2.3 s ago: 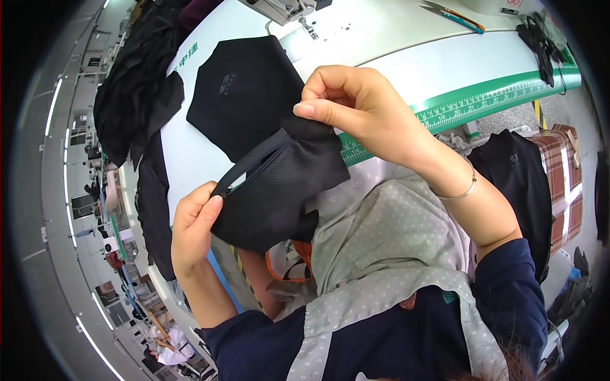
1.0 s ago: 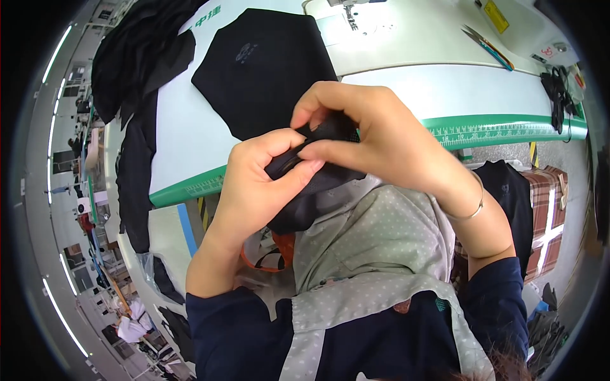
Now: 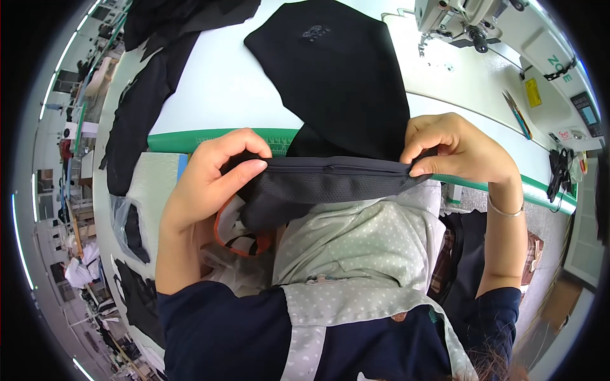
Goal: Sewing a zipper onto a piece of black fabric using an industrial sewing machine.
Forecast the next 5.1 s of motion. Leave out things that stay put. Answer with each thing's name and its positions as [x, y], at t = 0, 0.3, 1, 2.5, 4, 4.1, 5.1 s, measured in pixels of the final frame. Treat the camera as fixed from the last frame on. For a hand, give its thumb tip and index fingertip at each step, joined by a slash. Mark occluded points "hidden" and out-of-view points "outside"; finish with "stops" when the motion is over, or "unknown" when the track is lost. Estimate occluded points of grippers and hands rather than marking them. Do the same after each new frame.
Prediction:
black fabric panel with logo and zipper: [338, 124] [342, 121] [345, 149] [539, 248] [458, 284] [457, 284] [444, 273]
left hand: [256, 164]/[257, 157] [262, 175]/[265, 165] [255, 203]/[235, 185] [563, 109]/[554, 102] [464, 220]/[460, 218] [466, 220]/[462, 219] [438, 223]/[451, 225]
right hand: [412, 177]/[404, 166] [418, 153]/[428, 143] [394, 174]/[402, 158] [559, 308]/[563, 300] [475, 337]/[479, 324] [474, 336]/[478, 322] [444, 336]/[449, 336]

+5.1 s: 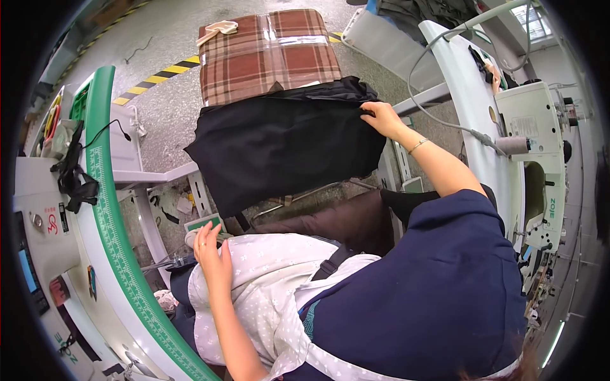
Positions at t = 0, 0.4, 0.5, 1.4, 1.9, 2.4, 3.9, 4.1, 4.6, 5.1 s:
black fabric panel with logo and zipper: [286, 150] [287, 140] [287, 141] [287, 141] [282, 139] [272, 122] hidden hidden hidden hidden
left hand: [225, 245]/[218, 227] [221, 262]/[217, 250] [221, 262]/[218, 250] unknown
right hand: [360, 119]/[359, 109] [359, 75]/[358, 70] [361, 77]/[359, 72] [373, 93]/[371, 84] [316, 98]/[300, 83] [247, 97]/[238, 95] outside outside outside outside

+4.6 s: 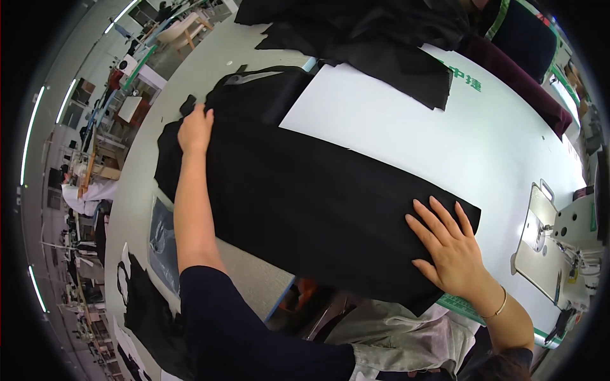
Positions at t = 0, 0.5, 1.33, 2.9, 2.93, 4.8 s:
plain black fabric panel: [319, 210] [308, 224] [305, 219] [396, 324] [413, 323] [474, 224]
stack of black fabric panels: [248, 100] [248, 100] [231, 86] [250, 110] stops
left hand: [208, 111]/[198, 108] [223, 98]/[217, 82] [277, 55]/[276, 43] [172, 205]/[175, 195] [183, 212]/[175, 209] [175, 230]/[170, 223]
right hand: [414, 266]/[410, 220] [372, 267]/[362, 220] [372, 261]/[364, 216] [523, 371]/[536, 351] [542, 363]/[549, 343] unknown

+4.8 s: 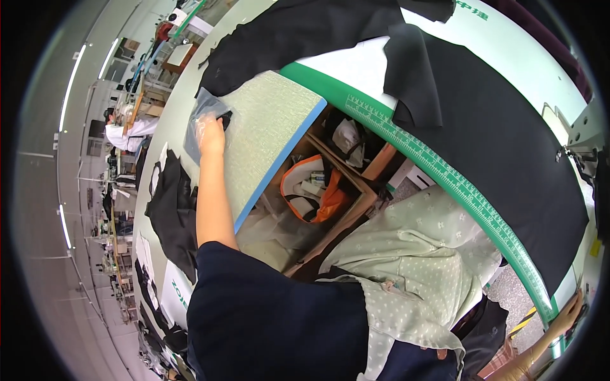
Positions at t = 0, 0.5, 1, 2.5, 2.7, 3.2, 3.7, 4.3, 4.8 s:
plain black fabric panel: [496, 143] [496, 143] [496, 143] [496, 143] [496, 143] [496, 143] [496, 143] [488, 175] [479, 196]
black zipper: hidden [211, 127] [291, 93] [503, 188] [507, 190] [518, 164] [512, 164] [520, 137] [504, 155]
left hand: [216, 121]/[213, 116] [211, 124]/[210, 125] [227, 78]/[235, 72] [460, 149]/[476, 169] [499, 175]/[509, 172] [521, 151]/[515, 141] [483, 121]/[484, 114] [517, 136]/[519, 131] [504, 158]/[505, 152]

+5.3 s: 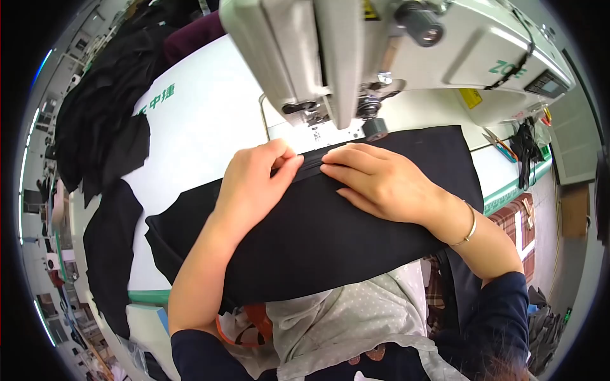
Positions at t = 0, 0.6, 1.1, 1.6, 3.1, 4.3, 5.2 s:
plain black fabric panel: [319, 219] [317, 221] [316, 222] [299, 224] [321, 221] [328, 218] [338, 217]
black zipper: [307, 165] [308, 163] [296, 165] [230, 154] [303, 163] [243, 154] [310, 176]
left hand: [295, 159]/[285, 165] [288, 169]/[291, 162] [274, 169]/[272, 164] [216, 140]/[229, 130] [289, 142]/[289, 147] [251, 135]/[246, 106] [308, 173]/[298, 170]
right hand: [345, 192]/[330, 168] [352, 190]/[334, 169] [350, 186]/[336, 166] [360, 177]/[348, 165] [350, 189]/[331, 164] [357, 171]/[348, 156] [355, 176]/[349, 168]

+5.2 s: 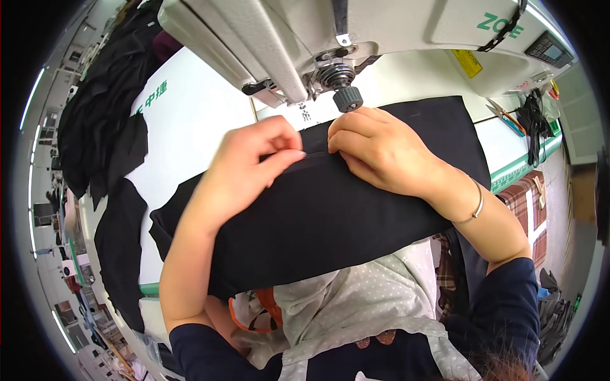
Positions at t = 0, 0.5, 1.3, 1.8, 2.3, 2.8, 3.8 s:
plain black fabric panel: [329, 200] [303, 206] [319, 204] [315, 201] [313, 205] [314, 204] [319, 199]
black zipper: [300, 160] [275, 158] [290, 153] [277, 152] [274, 153] [275, 152] [264, 158]
left hand: [298, 157]/[288, 155] [244, 126]/[258, 121] [295, 155]/[289, 148] [289, 141]/[282, 136] [291, 140]/[283, 141] [291, 140]/[283, 140] [301, 193]/[301, 147]
right hand: [347, 156]/[339, 148] [351, 153]/[341, 146] [350, 155]/[344, 150] [346, 157]/[329, 143] [343, 169]/[322, 141] [343, 169]/[322, 141] [347, 158]/[320, 139]

